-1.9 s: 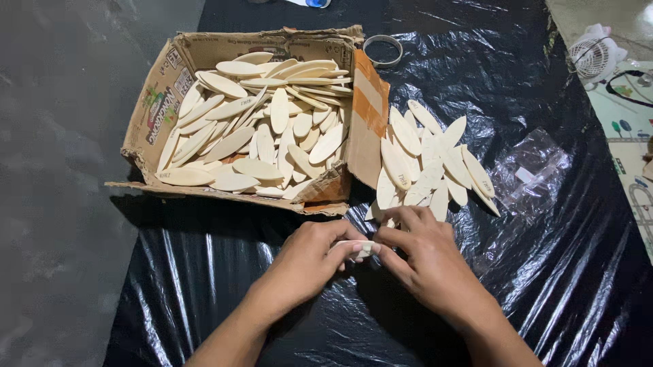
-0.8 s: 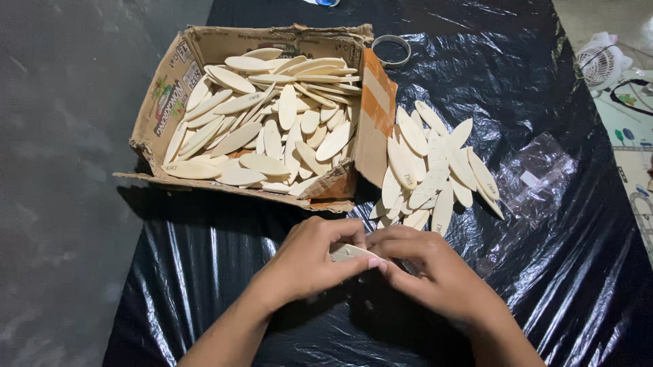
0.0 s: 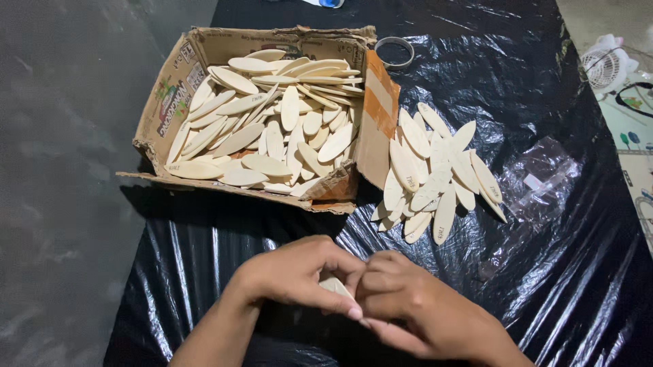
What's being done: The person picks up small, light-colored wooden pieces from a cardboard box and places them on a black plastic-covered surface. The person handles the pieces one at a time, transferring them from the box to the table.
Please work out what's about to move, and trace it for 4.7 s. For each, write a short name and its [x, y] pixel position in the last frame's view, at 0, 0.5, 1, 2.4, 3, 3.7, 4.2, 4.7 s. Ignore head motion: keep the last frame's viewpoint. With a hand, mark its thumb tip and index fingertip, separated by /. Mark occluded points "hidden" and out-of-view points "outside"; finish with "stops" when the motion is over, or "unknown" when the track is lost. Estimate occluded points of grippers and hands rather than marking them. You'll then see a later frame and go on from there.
oval wooden piece: [338, 291] [342, 288] [371, 257] hidden hidden hidden hidden hidden
oval wooden piece: [240, 105] [240, 105] [240, 105] hidden [344, 231] [346, 234] [353, 244] [336, 242]
roll of masking tape: hidden [406, 343] [417, 286] [418, 243] [388, 272] [373, 282] [381, 294] [385, 284]
left hand: [358, 317]/[344, 304] [365, 312]/[344, 297] [358, 262]/[373, 244] [269, 132]/[279, 129] [384, 239]/[373, 232] [383, 245]/[382, 238] [388, 260]/[388, 255] [378, 241]/[378, 239]
right hand: [361, 322]/[363, 325] [375, 301]/[382, 311] [384, 254]/[404, 263] [419, 211]/[409, 193] [381, 242]/[370, 205] [369, 256]/[370, 199] [366, 264]/[369, 211] [378, 248]/[376, 258]

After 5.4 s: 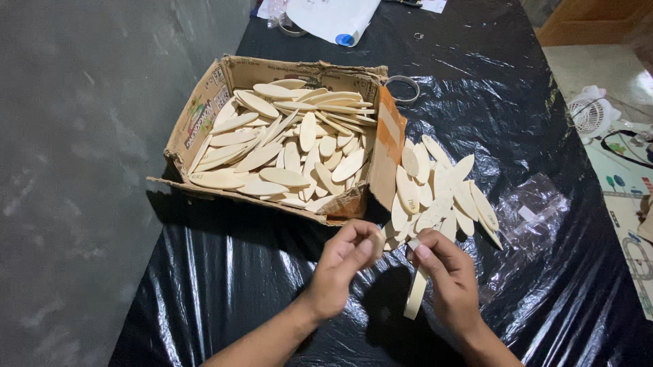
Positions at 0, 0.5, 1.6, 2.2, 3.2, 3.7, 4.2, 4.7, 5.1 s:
oval wooden piece: [374, 245] [372, 257] [387, 253] [397, 254] [389, 251] [391, 254] [387, 259] [387, 241] [388, 243]
roll of masking tape: [417, 288] [414, 293] [410, 293] hidden [409, 294] [410, 286] [402, 282] [405, 287] [415, 287]
left hand: [371, 244]/[380, 240] [375, 240]/[376, 245] [392, 260]/[391, 253] [393, 264]/[393, 254] [384, 251]/[382, 256] [389, 255]/[385, 261] [396, 268]/[386, 256] [379, 244]/[375, 241] [379, 245]/[374, 246]
right hand: [420, 247]/[414, 263] [412, 249]/[407, 268] [397, 257]/[405, 272] [400, 267]/[408, 269] [399, 270]/[407, 272] [399, 254]/[410, 263] [396, 261]/[400, 249] [388, 268]/[408, 239] [401, 254]/[401, 259]

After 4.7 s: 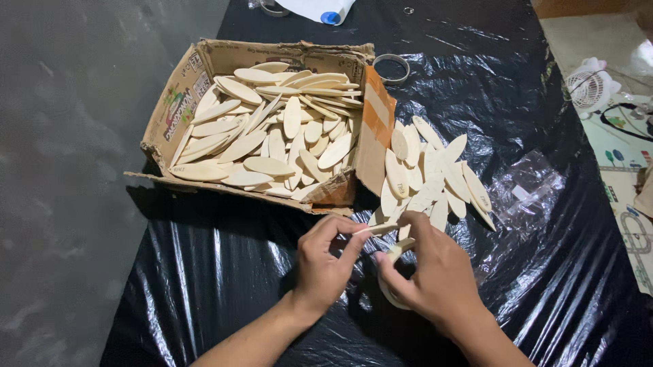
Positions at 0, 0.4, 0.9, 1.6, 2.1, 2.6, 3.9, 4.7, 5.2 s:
oval wooden piece: [377, 229] [377, 231] [379, 237] [380, 243] [382, 241] [369, 243] [371, 236] stops
roll of masking tape: [396, 275] [406, 275] [413, 277] [414, 279] [409, 264] hidden [415, 271] [411, 265] [411, 244]
left hand: [367, 233]/[364, 230] [368, 234]/[362, 235] [372, 239]/[367, 241] [378, 245]/[374, 245] [378, 244]/[375, 244] [375, 243]/[367, 241] [370, 235]/[371, 235] [375, 240]/[373, 237] [374, 240]/[372, 237]
right hand: [379, 257]/[399, 226] [391, 242]/[392, 247] [390, 240]/[396, 252] [388, 240]/[393, 251] [392, 243]/[392, 228] [382, 247]/[396, 256] [396, 237]/[402, 242] [395, 230]/[401, 235] [396, 232]/[412, 227]

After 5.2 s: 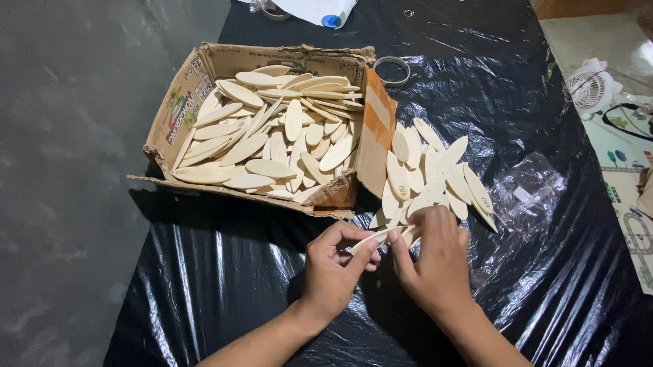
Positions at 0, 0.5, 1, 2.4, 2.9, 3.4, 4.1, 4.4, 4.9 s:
oval wooden piece: [375, 240] [374, 239] [368, 246] [373, 246] [361, 251] [369, 241] [369, 247] stops
roll of masking tape: [411, 245] [412, 250] [413, 254] [413, 259] [398, 265] [409, 249] [422, 271] stops
left hand: [374, 241]/[372, 238] [359, 233]/[367, 238] [374, 242]/[368, 242] [367, 239]/[383, 235] [373, 249]/[370, 251] [366, 240]/[358, 240] [366, 247]/[360, 246] [365, 246]/[361, 247] [369, 247]/[366, 248]
right hand: [395, 233]/[412, 227] [392, 241]/[399, 233] [391, 244]/[399, 242] [398, 240]/[401, 240] [376, 259]/[389, 245] [390, 249]/[396, 224] [389, 245]/[388, 251] [390, 244]/[388, 249] [391, 245]/[391, 242]

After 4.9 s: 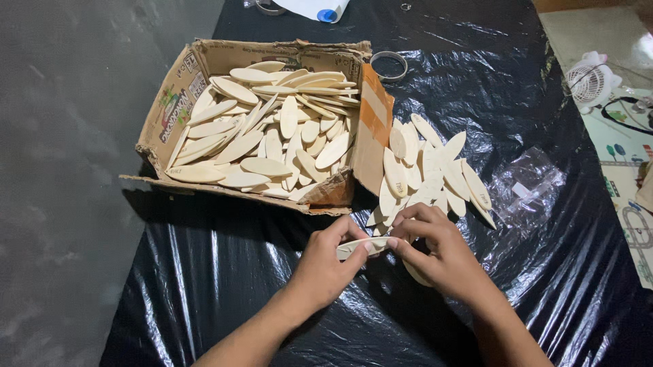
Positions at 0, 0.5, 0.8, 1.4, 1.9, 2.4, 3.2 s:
roll of masking tape: [419, 265] [402, 260] [409, 244] hidden hidden hidden hidden
left hand: [366, 245]/[362, 246] [377, 251]/[375, 259] [368, 240]/[367, 244] [371, 250]/[368, 257] [377, 246]/[381, 252] [377, 248]/[371, 256] [376, 253]/[363, 256]
right hand: [388, 243]/[388, 241] [379, 262]/[395, 252] [385, 253]/[391, 253] [385, 254]/[379, 264] [384, 250]/[381, 263] [387, 250]/[380, 259] [374, 257]/[372, 257]

